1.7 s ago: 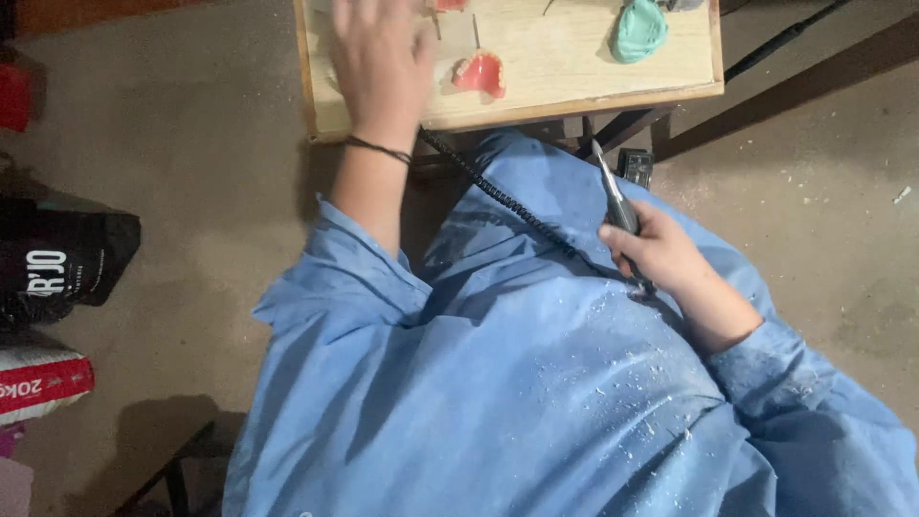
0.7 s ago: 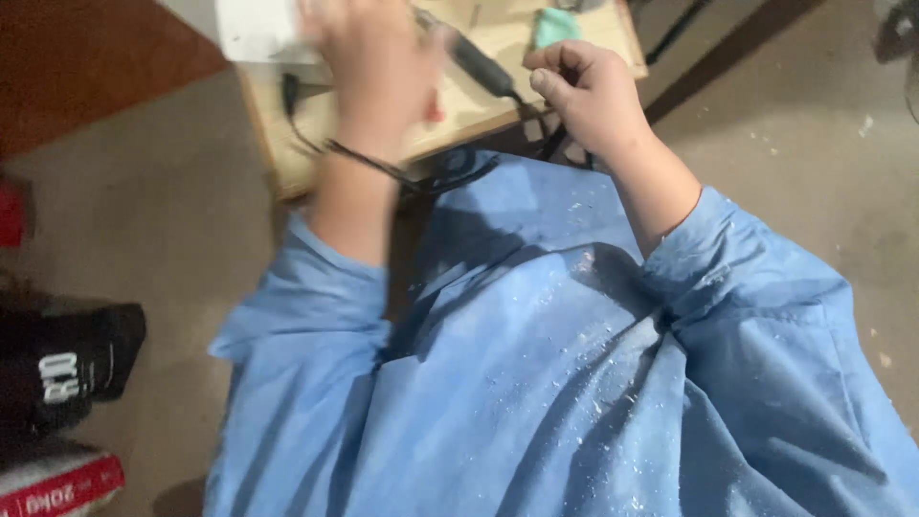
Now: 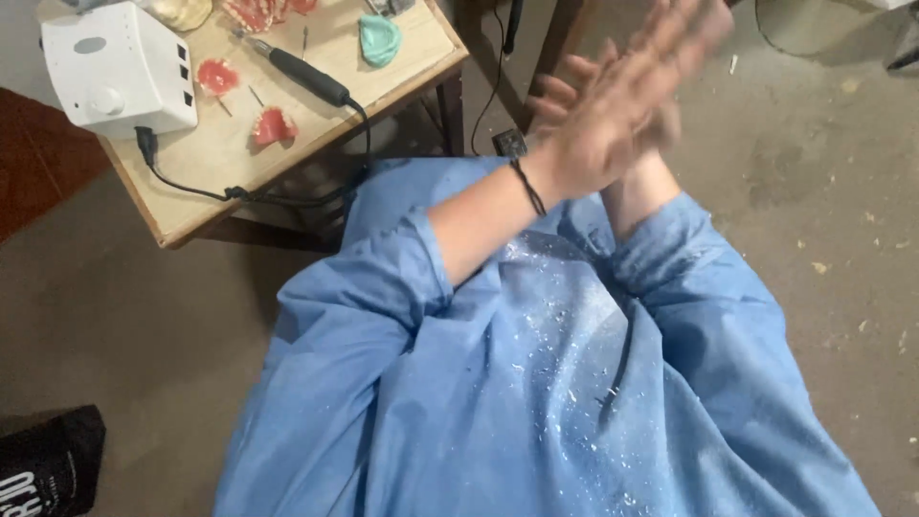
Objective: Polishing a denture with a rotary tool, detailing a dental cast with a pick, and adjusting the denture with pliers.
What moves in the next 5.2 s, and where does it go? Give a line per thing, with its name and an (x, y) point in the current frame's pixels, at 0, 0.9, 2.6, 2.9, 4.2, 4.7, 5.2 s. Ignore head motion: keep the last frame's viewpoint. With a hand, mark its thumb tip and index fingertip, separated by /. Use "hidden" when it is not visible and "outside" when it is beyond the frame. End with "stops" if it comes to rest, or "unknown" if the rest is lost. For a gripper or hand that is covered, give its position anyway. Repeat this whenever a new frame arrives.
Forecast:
green dental cast: (378, 39) (378, 39) (378, 39) (378, 39) hidden hidden outside
left hand: (599, 62)/(603, 8) (570, 170)/(590, 136) unknown
right hand: (654, 103)/(671, 44) (514, 175)/(490, 116) (481, 127)/(485, 117) (445, 106)/(453, 102) unknown

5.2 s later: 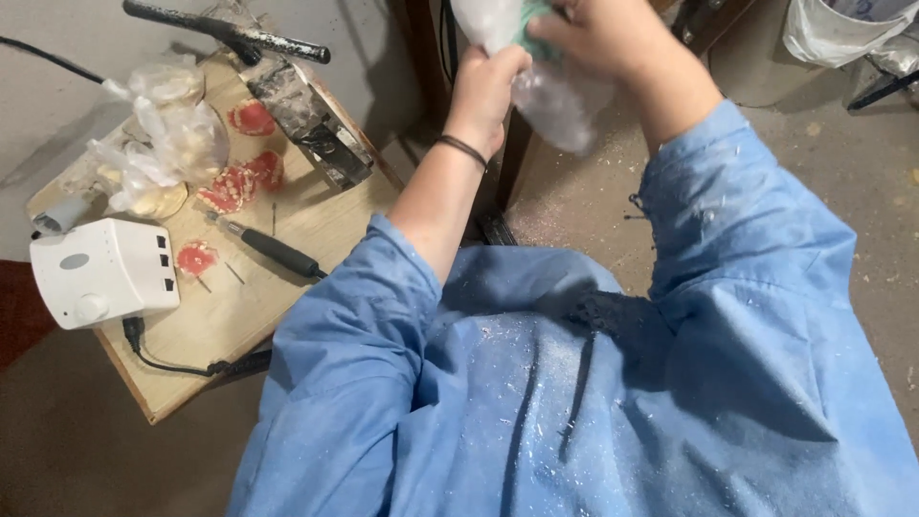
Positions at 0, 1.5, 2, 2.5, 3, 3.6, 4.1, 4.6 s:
black rotary handpiece: (276, 251) (276, 251) (276, 251) (276, 251) (276, 251) (224, 284) (174, 306) (106, 355)
translucent bag of yellow casts: (187, 141) (187, 141) (187, 141) (187, 141) hidden hidden hidden (188, 160)
left hand: (526, 65)/(524, 54) (517, 232)/(525, 207) (509, 228)/(513, 208) (479, 255)/(485, 235) (390, 344)/(393, 285) (182, 390)/(171, 353) (228, 348)/(223, 333) (183, 188)/(187, 177)

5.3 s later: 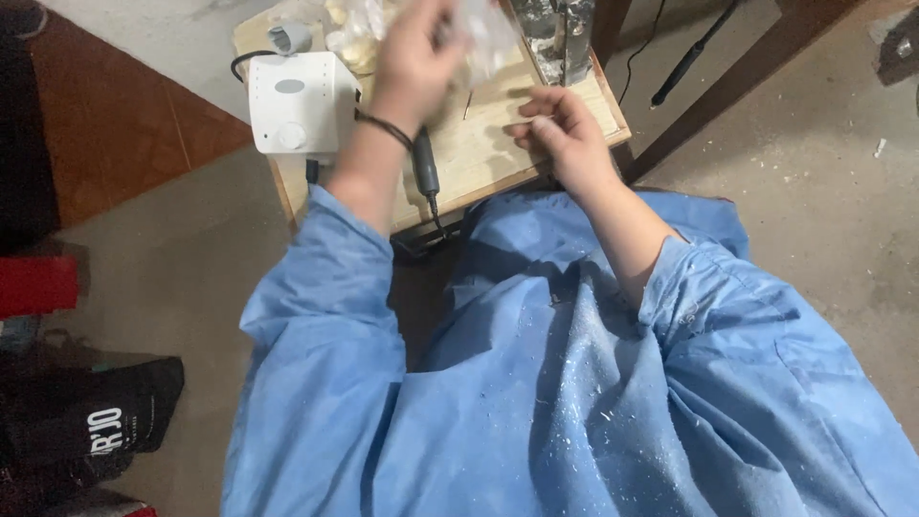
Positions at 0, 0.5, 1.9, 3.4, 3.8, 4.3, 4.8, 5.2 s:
translucent bag of yellow casts: (481, 40) (514, 138) (505, 124) (500, 122) (489, 125) (495, 128) (490, 126) (497, 128)
yellow upper dental cast: hidden hidden (506, 107) (503, 126) (491, 130) (490, 127) (492, 119) (538, 98)
left hand: (459, 37)/(464, 23) (489, 125)/(496, 108) (486, 142)/(481, 143) (497, 170)/(486, 110) (517, 187)/(482, 152) (488, 151)/(461, 90) (496, 127)/(461, 86) (500, 149)/(465, 85)
right hand: (539, 120)/(530, 97) (527, 138)/(515, 117) (518, 156)/(529, 153) (535, 129)/(515, 107) (507, 169)/(508, 101) (516, 143)/(510, 100) (516, 141)/(501, 100) (536, 128)/(548, 91)

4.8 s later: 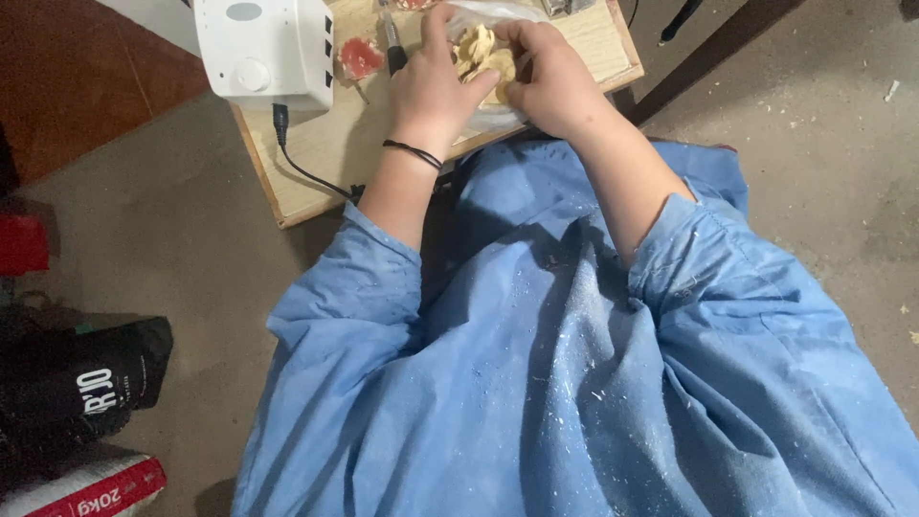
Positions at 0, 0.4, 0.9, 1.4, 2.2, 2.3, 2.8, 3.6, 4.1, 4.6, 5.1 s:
translucent bag of yellow casts: (485, 69) (494, 71) (510, 83) stops
yellow upper dental cast: (488, 60) (543, 33) (561, 85) (592, 163) (643, 173) (643, 165) (698, 200) (885, 84) outside outside outside
left hand: (492, 70)/(451, 18) (496, 97)/(456, 17) (558, 146)/(513, 38) (596, 215)/(577, 127) (648, 224)/(641, 121) (653, 220)/(640, 116) (714, 250)/(694, 143) outside/(877, 37) outside outside outside
right hand: (515, 87)/(499, 37) (540, 71)/(556, 24) (578, 124)/(580, 53) (622, 193)/(615, 134) (675, 209)/(684, 153) (693, 196)/(702, 149) (839, 179)/(850, 217) outside outside outside outside

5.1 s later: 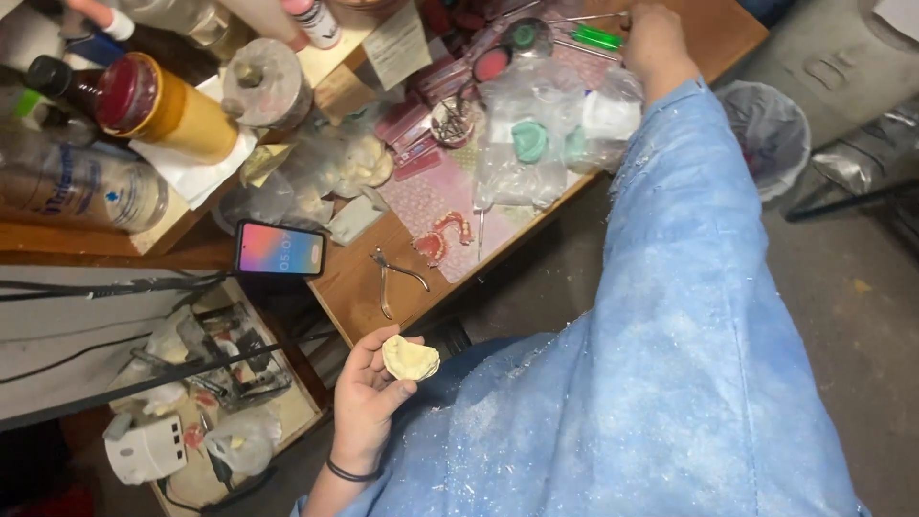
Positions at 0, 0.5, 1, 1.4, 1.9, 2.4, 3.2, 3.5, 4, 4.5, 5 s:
yellow upper dental cast: (409, 358) (391, 368) (317, 430) outside outside outside outside outside outside outside outside
metal scalpel pick: hidden hidden (528, 243) (295, 487) outside outside outside outside outside outside outside
left hand: (416, 381)/(397, 333) (396, 393)/(378, 343) (318, 458)/(309, 404) outside/(235, 515) outside outside outside outside outside outside outside
right hand: (624, 54)/(627, 31) (664, 37)/(659, 29) (533, 269)/(524, 267) (298, 488)/(292, 488) outside outside outside outside outside outside outside

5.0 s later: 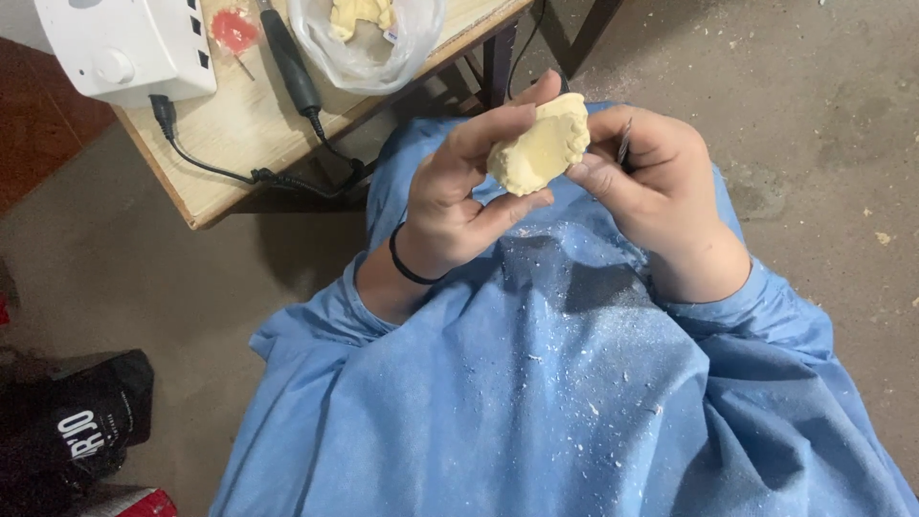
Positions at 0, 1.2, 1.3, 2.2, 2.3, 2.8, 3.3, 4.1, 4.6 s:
yellow upper dental cast: (538, 144) (520, 151) (514, 145) (528, 136) (528, 138) (513, 133) (525, 143) stops
metal scalpel pick: (625, 142) (630, 127) (626, 129) (586, 149) (583, 147) (583, 142) (603, 132) (606, 136) (635, 118)
left hand: (554, 195)/(530, 112) (534, 200)/(515, 104) (514, 197)/(516, 87) (552, 180)/(537, 62) (551, 182)/(542, 75) (538, 183)/(536, 68) (525, 185)/(554, 98) (514, 195)/(558, 104) (510, 195)/(552, 80)
right hand: (568, 159)/(571, 150) (638, 124)/(624, 119) (634, 130)/(620, 118) (611, 142)/(607, 149) (607, 143)/(604, 148) (607, 132)/(607, 133) (622, 128)/(621, 127) (622, 131)/(620, 129) (642, 137)/(648, 118)

